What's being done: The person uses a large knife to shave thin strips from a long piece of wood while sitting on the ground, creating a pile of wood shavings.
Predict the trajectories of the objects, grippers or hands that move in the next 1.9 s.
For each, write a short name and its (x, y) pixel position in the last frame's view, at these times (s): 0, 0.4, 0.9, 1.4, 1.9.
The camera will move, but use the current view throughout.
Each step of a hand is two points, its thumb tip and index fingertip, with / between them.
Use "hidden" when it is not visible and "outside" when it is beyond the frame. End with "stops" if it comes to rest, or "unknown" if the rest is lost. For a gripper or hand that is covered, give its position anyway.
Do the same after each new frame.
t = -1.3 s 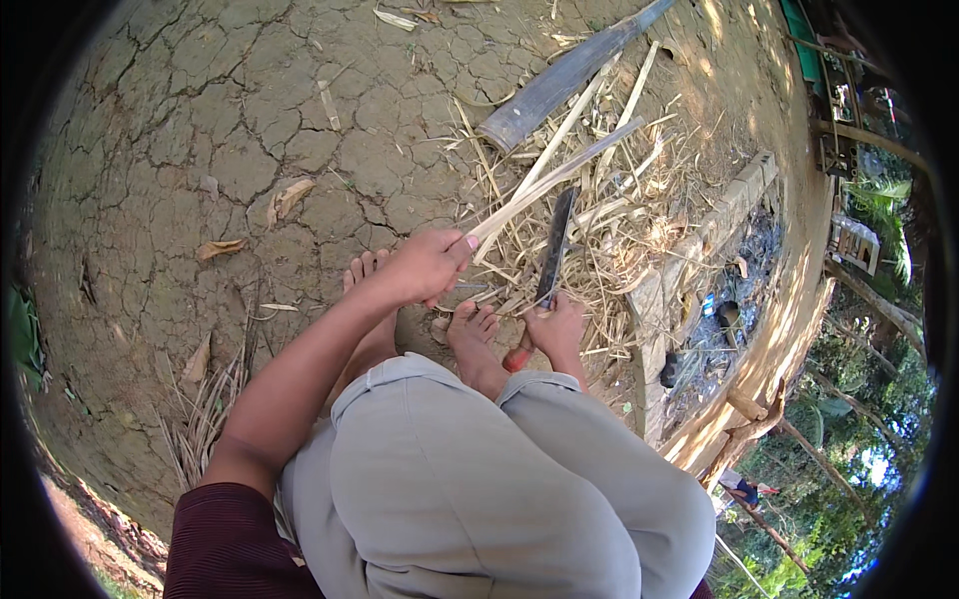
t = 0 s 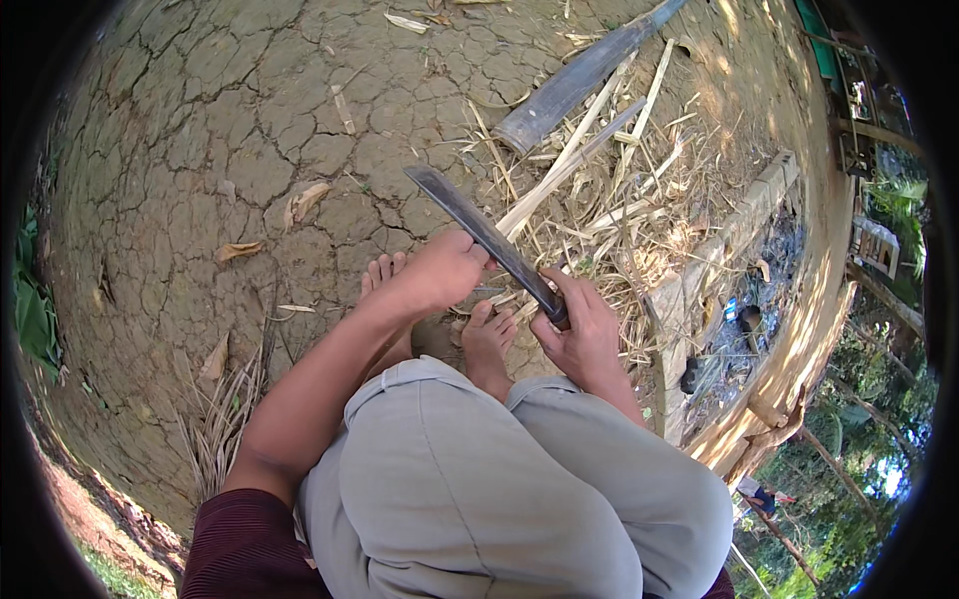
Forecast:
large knife with red handle: (494, 244) (478, 246) (545, 212) (497, 242) (539, 221)
long wood strip with gray tip: (562, 172) (600, 217) (577, 211) stops
left hand: (491, 246)/(489, 267) (508, 291)/(498, 291) (495, 290)/(481, 309) (486, 298)/(467, 307) (478, 282)/(480, 277)
right hand: (546, 310)/(557, 276) (530, 299)/(544, 300) (558, 281)/(564, 287) (550, 274)/(558, 285) (540, 285)/(540, 286)

